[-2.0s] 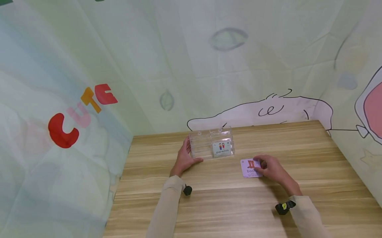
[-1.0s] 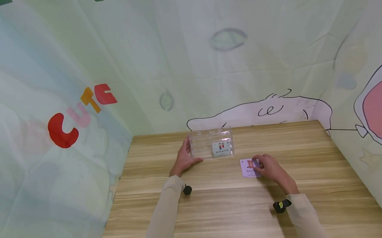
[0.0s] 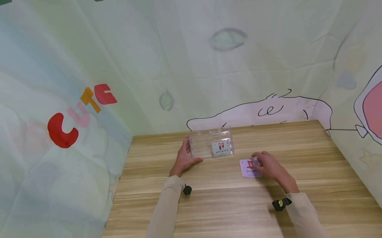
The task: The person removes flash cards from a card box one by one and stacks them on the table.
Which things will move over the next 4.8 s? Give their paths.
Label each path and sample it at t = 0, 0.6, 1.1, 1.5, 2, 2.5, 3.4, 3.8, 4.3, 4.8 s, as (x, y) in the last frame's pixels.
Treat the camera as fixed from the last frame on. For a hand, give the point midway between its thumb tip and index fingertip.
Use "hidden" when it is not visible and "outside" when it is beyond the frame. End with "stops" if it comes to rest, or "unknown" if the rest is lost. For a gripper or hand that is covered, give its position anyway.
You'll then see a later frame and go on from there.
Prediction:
right hand: (243, 160) (236, 152) (227, 150) (223, 148) (220, 146) (219, 145) (221, 146) (220, 146) (219, 148) (218, 149)

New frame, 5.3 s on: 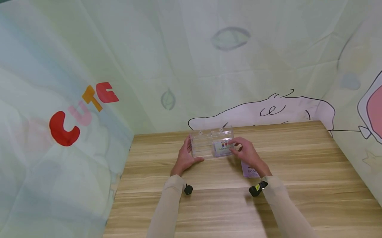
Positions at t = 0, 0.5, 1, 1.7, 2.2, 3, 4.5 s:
pale green parents flash card: (224, 146) (228, 147) (230, 146) (239, 146) (247, 152) (252, 164) (253, 168)
right hand: (222, 146) (224, 144) (226, 142) (235, 143) (242, 148) (247, 159) (246, 164)

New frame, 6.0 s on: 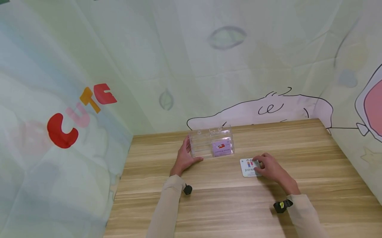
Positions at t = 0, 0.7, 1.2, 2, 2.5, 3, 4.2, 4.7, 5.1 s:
right hand: (245, 164) (241, 156) (229, 151) (222, 146) (222, 146) (222, 145) (221, 145) (221, 147) (219, 150)

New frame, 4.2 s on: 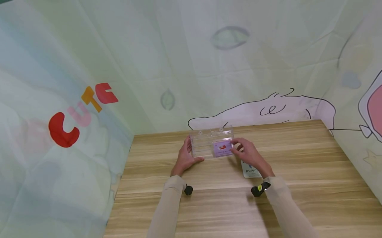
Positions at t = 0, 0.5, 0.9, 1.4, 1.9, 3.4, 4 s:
purple flash card with red and white picture: (223, 148) (223, 150) (222, 150) (225, 147) (230, 147) (251, 161) (252, 166)
right hand: (223, 146) (222, 147) (220, 150) (222, 147) (225, 145) (247, 156) (247, 161)

